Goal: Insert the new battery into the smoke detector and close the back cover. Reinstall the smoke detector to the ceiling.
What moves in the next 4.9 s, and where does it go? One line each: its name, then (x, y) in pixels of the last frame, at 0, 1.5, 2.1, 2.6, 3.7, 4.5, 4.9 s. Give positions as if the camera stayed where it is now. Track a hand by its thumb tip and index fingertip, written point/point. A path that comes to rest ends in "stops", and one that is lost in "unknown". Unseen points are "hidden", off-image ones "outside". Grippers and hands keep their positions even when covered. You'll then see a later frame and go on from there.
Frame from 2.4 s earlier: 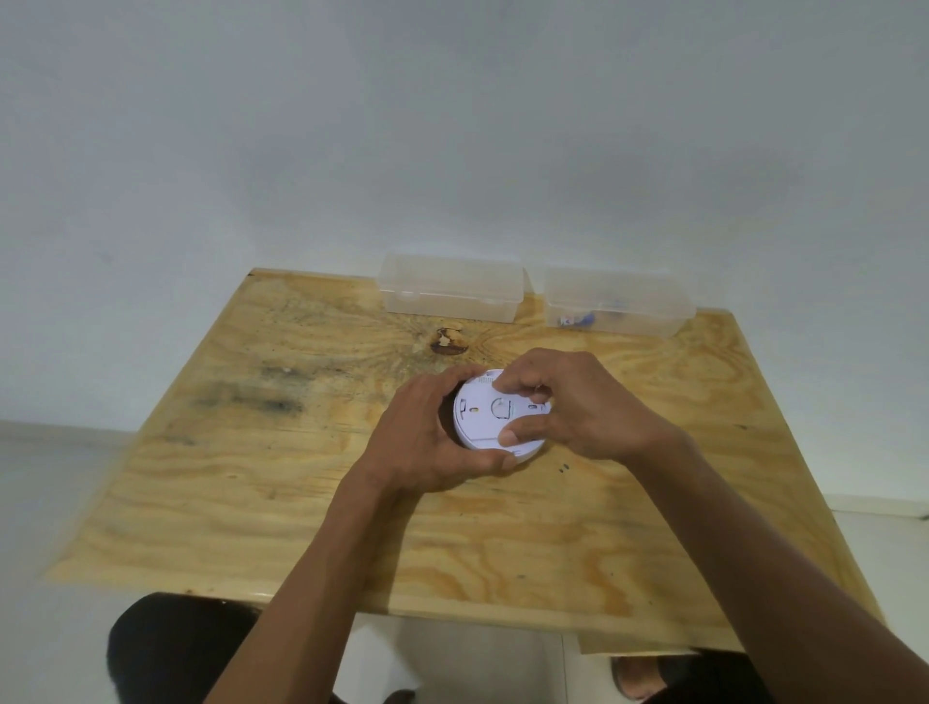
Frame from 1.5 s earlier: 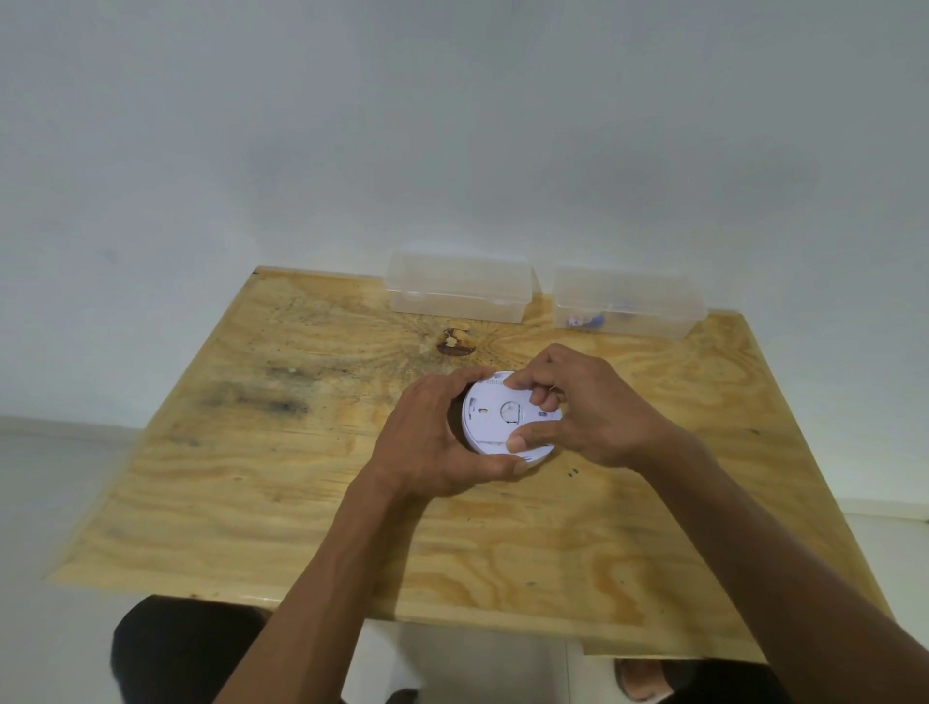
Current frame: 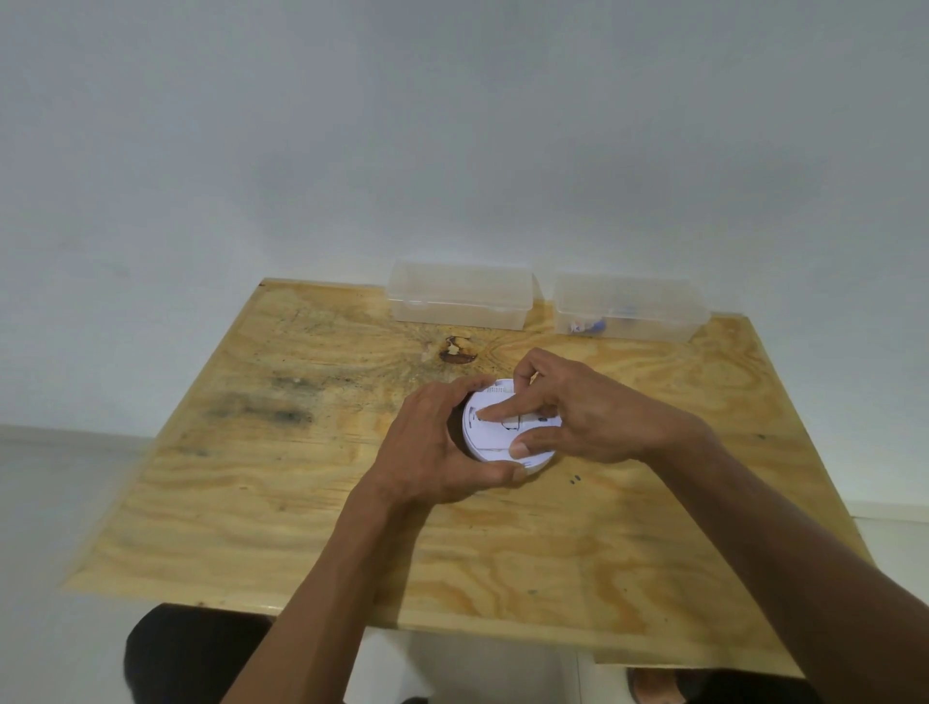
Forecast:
round white smoke detector: (511, 425) (512, 434) (517, 422) (517, 401) (540, 405) stops
left hand: (529, 466)/(501, 382) (509, 491)/(499, 403) (508, 441)/(506, 398) (476, 399)/(496, 376) (506, 407)/(509, 391) stops
right hand: (507, 450)/(480, 410) (508, 437)/(509, 408) (513, 470)/(518, 398) (552, 401)/(545, 378) (578, 409)/(570, 391) (582, 410)/(575, 393) (582, 415)/(578, 389)

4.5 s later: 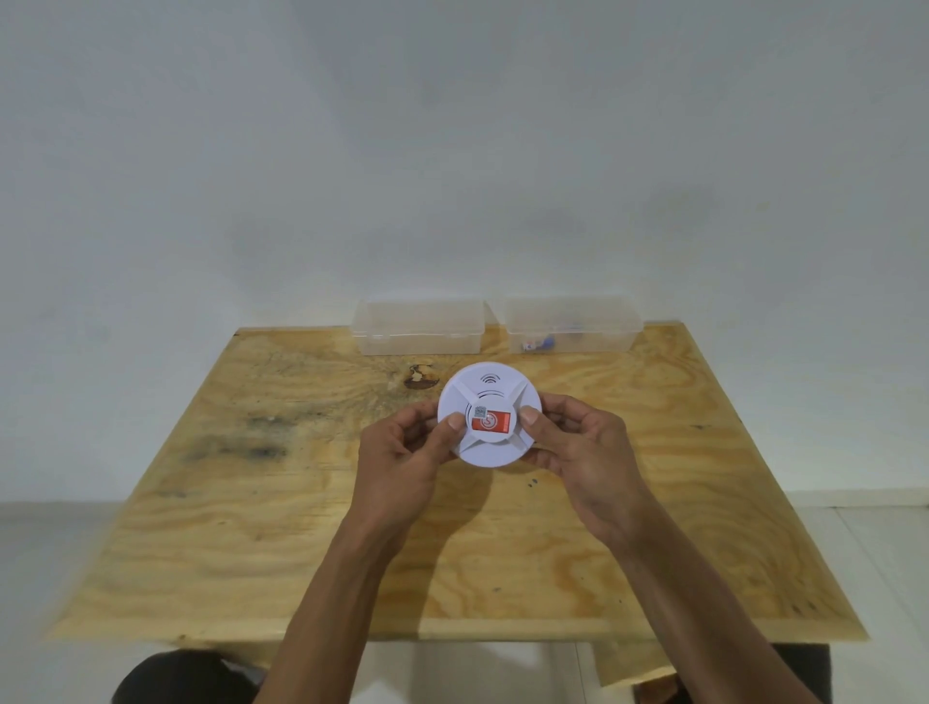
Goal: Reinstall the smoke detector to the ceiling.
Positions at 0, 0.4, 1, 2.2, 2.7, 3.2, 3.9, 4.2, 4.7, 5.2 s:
round white smoke detector: (489, 415) (491, 414) (496, 406) (493, 408) (494, 408) (495, 407) (485, 367) (490, 253) outside hidden
left hand: (458, 419)/(461, 404) (458, 418)/(463, 405) (463, 421)/(466, 395) (460, 423)/(464, 400) (461, 424)/(464, 400) (461, 423)/(464, 398) (454, 382)/(458, 360) (454, 267)/(458, 243) outside unknown
right hand: (525, 415)/(519, 401) (523, 419)/(521, 397) (529, 420)/(534, 389) (528, 421)/(532, 390) (529, 422)/(533, 389) (529, 421)/(535, 389) (518, 376)/(521, 352) (530, 260)/(537, 237) outside unknown

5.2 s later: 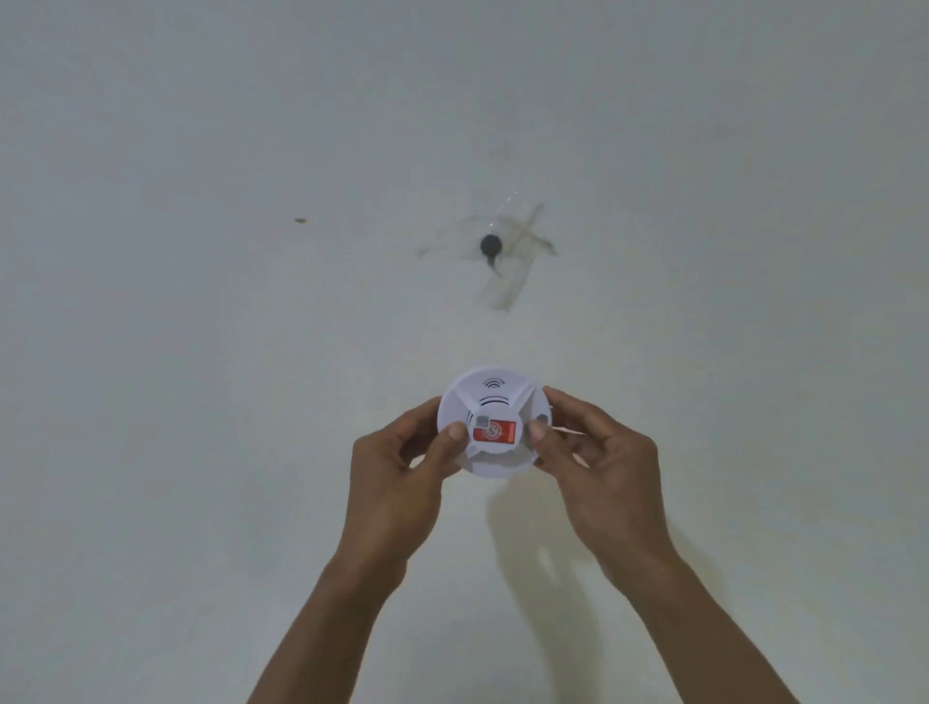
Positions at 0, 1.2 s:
round white smoke detector: (495, 422) (494, 257)
left hand: (462, 426)/(469, 395) (465, 254)/(454, 240)
right hand: (534, 424)/(540, 390) (526, 250)/(530, 232)

